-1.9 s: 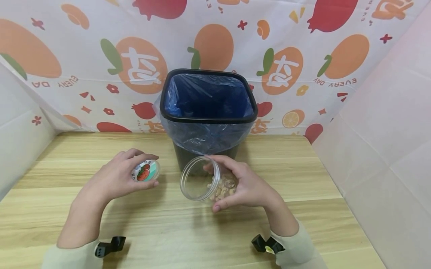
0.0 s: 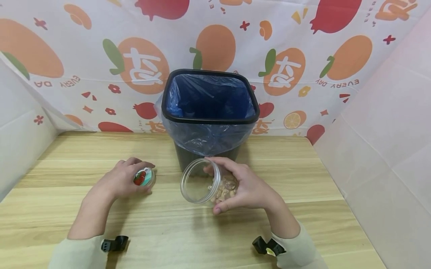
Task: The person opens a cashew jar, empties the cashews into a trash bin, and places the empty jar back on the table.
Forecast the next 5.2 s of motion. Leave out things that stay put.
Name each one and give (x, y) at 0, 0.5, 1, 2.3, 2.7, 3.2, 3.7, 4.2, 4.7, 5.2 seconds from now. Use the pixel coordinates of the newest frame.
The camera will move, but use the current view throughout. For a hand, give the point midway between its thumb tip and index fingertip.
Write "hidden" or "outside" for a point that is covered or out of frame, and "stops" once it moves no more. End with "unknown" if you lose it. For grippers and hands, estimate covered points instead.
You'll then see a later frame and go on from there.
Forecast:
clear plastic jar: (209, 183) (210, 183) (211, 182) (213, 181) (215, 180) (234, 171) (255, 152) (263, 136) (266, 120) (268, 106)
cashews: (224, 191) (226, 191) (226, 189) (228, 190) (229, 189) (244, 179) (267, 159) (278, 147) (281, 133) (282, 119)
left hand: (141, 180) (141, 182) (141, 182) (174, 126) stops
right hand: (198, 186) (199, 186) (200, 185) (203, 184) (205, 182) (221, 174) (242, 155) (250, 136) (254, 119) (254, 105)

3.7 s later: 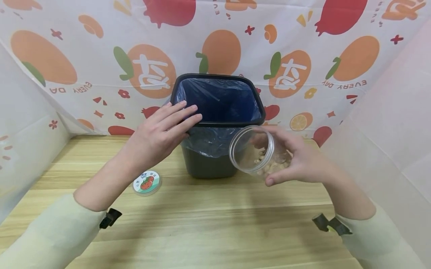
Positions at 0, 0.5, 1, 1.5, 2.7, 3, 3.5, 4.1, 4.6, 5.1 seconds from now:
clear plastic jar: (261, 153) (269, 137) (272, 122) (273, 108) (264, 93) (263, 93) (261, 92) (258, 91) stops
cashews: (273, 161) (283, 148) (287, 135) (288, 121) (282, 97) (279, 97) (277, 94) (265, 99) (265, 99) (262, 97)
right hand: (248, 156) (256, 138) (260, 121) (260, 108) (251, 94) (249, 93) (246, 93) (243, 92) (243, 94) (241, 91)

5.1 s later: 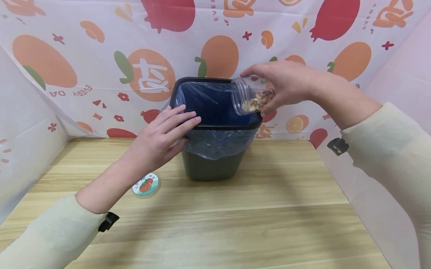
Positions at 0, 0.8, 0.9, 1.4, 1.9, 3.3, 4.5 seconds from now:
clear plastic jar: (254, 96) (254, 95) (254, 94) (254, 94) (253, 90) (252, 88) (247, 89)
cashews: (259, 101) (260, 99) (260, 99) (253, 103) (256, 99) (247, 104) hidden

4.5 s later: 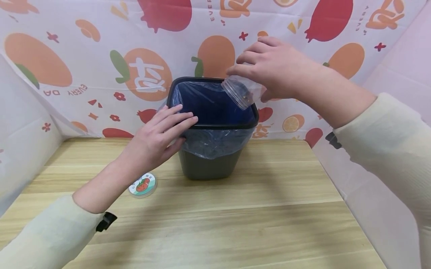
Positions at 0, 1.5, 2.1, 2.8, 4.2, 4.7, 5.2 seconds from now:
clear plastic jar: (243, 89) (259, 93) (266, 91) (275, 93) (281, 120) (278, 133) (273, 149)
right hand: (236, 87) (247, 93) (253, 93) (261, 93) (272, 112) (270, 126) (263, 142)

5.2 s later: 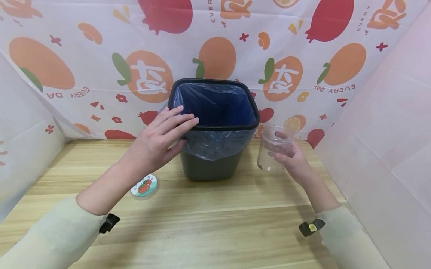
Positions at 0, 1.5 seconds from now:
clear plastic jar: (274, 149) (262, 176)
right hand: (264, 143) (252, 172)

